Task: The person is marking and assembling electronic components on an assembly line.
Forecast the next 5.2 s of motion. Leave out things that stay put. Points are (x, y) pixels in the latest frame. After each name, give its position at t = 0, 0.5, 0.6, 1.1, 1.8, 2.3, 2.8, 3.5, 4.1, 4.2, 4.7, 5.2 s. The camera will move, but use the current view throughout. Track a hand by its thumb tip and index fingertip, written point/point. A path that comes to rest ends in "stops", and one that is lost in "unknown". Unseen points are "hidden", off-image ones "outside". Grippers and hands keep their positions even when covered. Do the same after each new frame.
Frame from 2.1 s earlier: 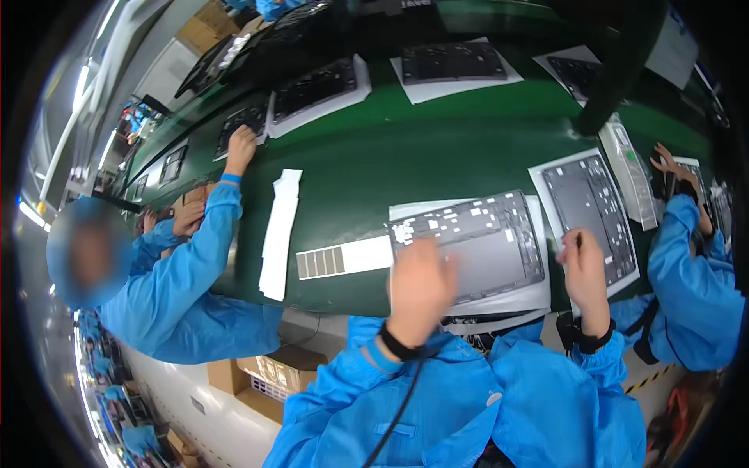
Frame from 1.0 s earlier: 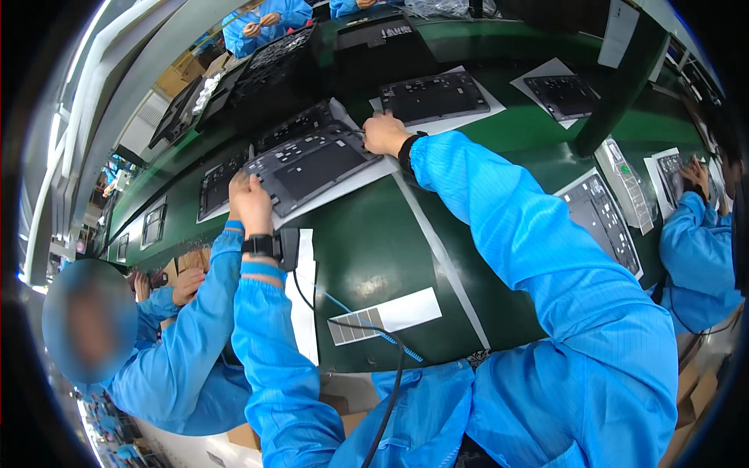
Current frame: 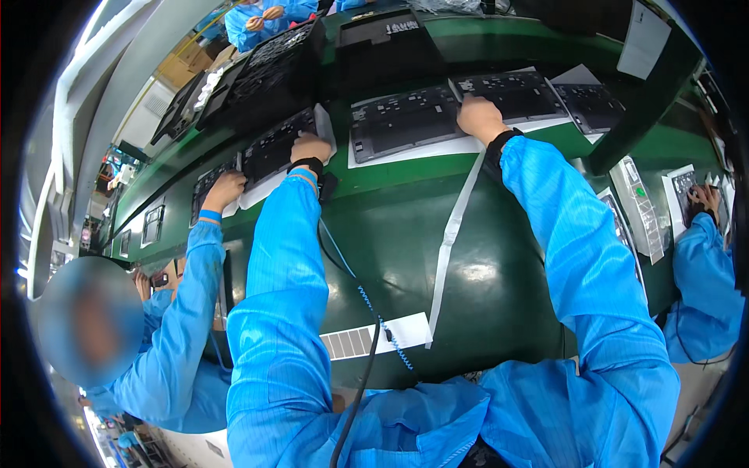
dark tablet housing on white liner: (279, 145) (306, 128) (315, 135) (339, 167) (493, 304) (480, 305) stops
black tweezers: hidden hidden hidden hidden (593, 285) (584, 284) (467, 337) (399, 316) (460, 294) stops
white strip of gray adhesive pads: (374, 337) (374, 337) (374, 337) (374, 337) (374, 337) (374, 337) (374, 337) (357, 340) stops
left hand: (322, 135)/(307, 132) (309, 152)/(297, 151) (322, 160)/(310, 161) (314, 226)/(339, 238) (436, 351)/(435, 336) (388, 355)/(382, 349) (415, 360)/(406, 334) (420, 363)/(410, 339) (412, 363)/(406, 340) (411, 354)/(406, 339) (434, 340)/(430, 323) (452, 331)/(427, 293)
right hand: (469, 110)/(471, 105) (362, 120)/(365, 140) (335, 132)/(341, 148) (374, 149)/(380, 154) (563, 298)/(571, 279) (562, 292)/(576, 280) (462, 317)/(455, 326) (380, 318)/(391, 319) (449, 285)/(449, 281) (457, 283)/(457, 280) (450, 287)/(451, 286) (456, 286)/(457, 290)

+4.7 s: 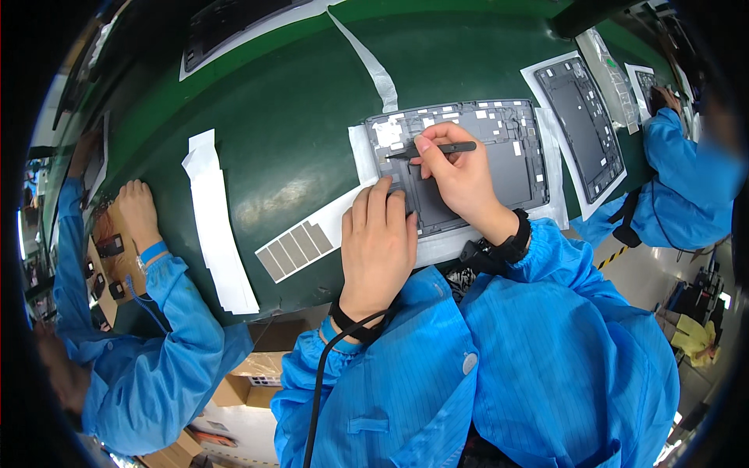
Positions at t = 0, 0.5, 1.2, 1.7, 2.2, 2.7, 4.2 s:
black tweezers: (433, 150) (436, 148) (357, 203) (354, 210) (445, 199) (440, 210) (355, 215)
left hand: (409, 216)/(399, 194) (428, 201)/(390, 152) (377, 256)/(360, 225) (379, 256)/(364, 226) (376, 257)/(365, 222) (399, 256)/(395, 227) (400, 256)/(377, 230)
right hand: (418, 141)/(418, 142) (426, 138)/(427, 146) (348, 206)/(348, 202) (349, 210)/(345, 205) (440, 195)/(430, 189) (432, 208)/(428, 202) (351, 216)/(346, 211)

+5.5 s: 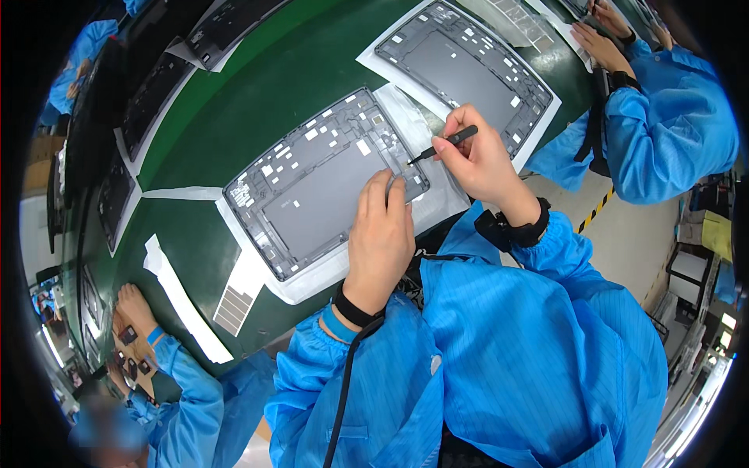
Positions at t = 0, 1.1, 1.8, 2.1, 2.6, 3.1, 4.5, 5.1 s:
dark tablet housing on white liner: (324, 184) (311, 186) (129, 195) (140, 156) (158, 103) (179, 74) (168, 89) (175, 93)
dark tablet housing on white liner: (152, 99) (152, 99) (152, 99) (152, 99) (152, 99) (152, 99) (146, 136) (113, 155)
left hand: (407, 207)/(400, 179) (243, 221)/(242, 231) (94, 243)/(107, 247) (100, 202)/(113, 209) (112, 142)/(124, 149) (129, 109)/(138, 115) (122, 192)/(121, 204) (72, 203)/(68, 203)
right hand: (436, 141)/(447, 131) (408, 141)/(418, 137) (174, 127)/(174, 123) (186, 99)/(188, 96) (223, 56)/(224, 55) (246, 33)/(248, 32) (191, 125)/(195, 118) (217, 112)/(212, 108)

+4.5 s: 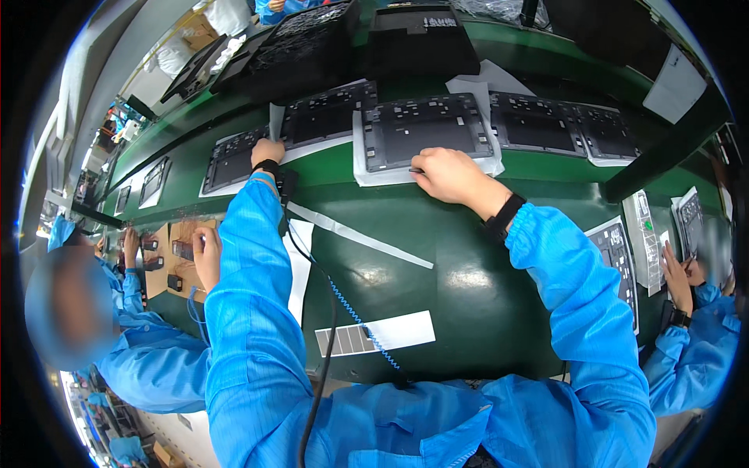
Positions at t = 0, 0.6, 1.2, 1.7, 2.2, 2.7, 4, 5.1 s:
dark tablet housing on white liner: (424, 131) (424, 137) (422, 138) (452, 143) (507, 155) stops
dark tablet housing on white liner: (328, 115) (294, 101) (264, 71) (555, 250) (499, 295) (505, 298) stops
dark tablet housing on white liner: (535, 124) (535, 124) (535, 124) (535, 124) (535, 124) (506, 123) (467, 119) (485, 56)
left hand: (281, 141)/(270, 147) (232, 101)/(227, 96) (162, 121)/(167, 119) (391, 232)/(391, 212) (418, 248)/(398, 256) (428, 95)/(414, 94) (388, 86)/(387, 97) (428, 28)/(435, 37)
right hand: (417, 176)/(420, 172) (437, 182)/(433, 173) (399, 156)/(397, 152) (633, 228)/(606, 229) (555, 300)/(558, 309) (511, 152)/(509, 141) (469, 142)/(471, 137) (515, 119)/(487, 147)

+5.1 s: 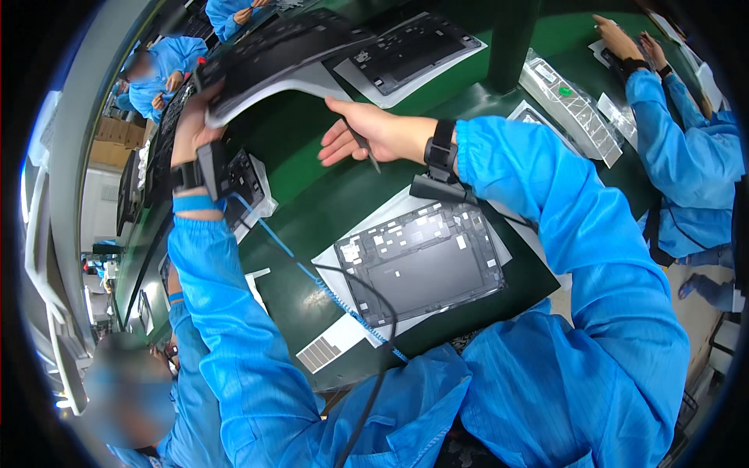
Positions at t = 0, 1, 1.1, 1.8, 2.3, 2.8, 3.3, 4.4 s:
dark tablet housing on white liner: (419, 262) (419, 262) (419, 262) (419, 262) (419, 262) (419, 262) (414, 260) (394, 276)
dark tablet housing on white liner: (281, 58) (378, 58) (378, 58) (342, 82) (548, 177) (540, 187) stops
dark tablet housing on white liner: (413, 51) (385, 69) (385, 69) (346, 95) (541, 185) (539, 199) hidden hidden
black tweezers: (364, 146) hidden hidden (455, 88) (598, 269) (615, 276) (485, 246) (365, 325)
left hand: (218, 82)/(230, 82) (349, 84)/(331, 100) (344, 81)/(327, 99) (277, 106)/(281, 111) (482, 110)/(469, 114) (353, 244)/(346, 224) (397, 329)/(384, 316) (377, 356)/(362, 341)
right hand: (326, 97)/(326, 135) (430, 52)/(450, 52) (430, 51)/(457, 44) (416, 62)/(426, 73) (579, 246)/(578, 257) (603, 254)/(596, 263) (495, 257)/(477, 233) (359, 329)/(360, 327)

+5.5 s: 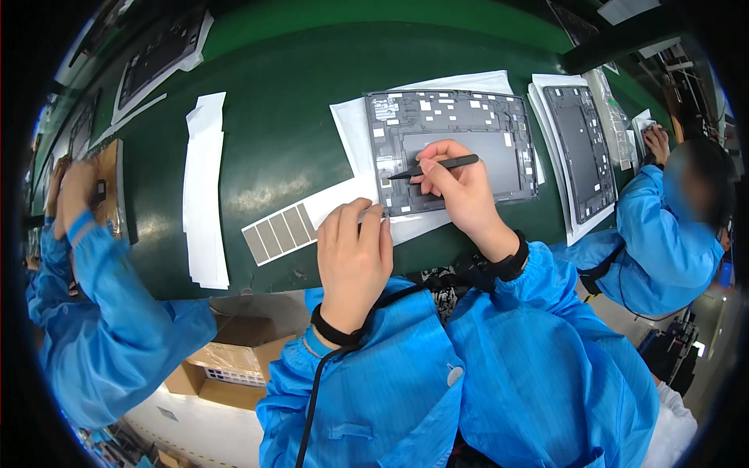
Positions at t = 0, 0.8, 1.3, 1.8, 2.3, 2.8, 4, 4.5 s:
black tweezers: (434, 167) (432, 177) (406, 193) (362, 217) (369, 215) (378, 205) (424, 129) (486, 113)
left hand: (380, 224)/(377, 207) (418, 224)/(389, 178) (375, 258)/(359, 221) (365, 264)/(349, 233) (365, 265)/(349, 235) (365, 263)/(351, 235) (390, 181)/(388, 145) (394, 175)/(379, 128)
right hand: (425, 161)/(421, 157) (420, 173)/(418, 172) (400, 181)/(399, 188) (351, 215)/(357, 217) (361, 211)/(363, 214) (371, 200)/(362, 191) (417, 123)/(412, 125) (487, 103)/(476, 111)

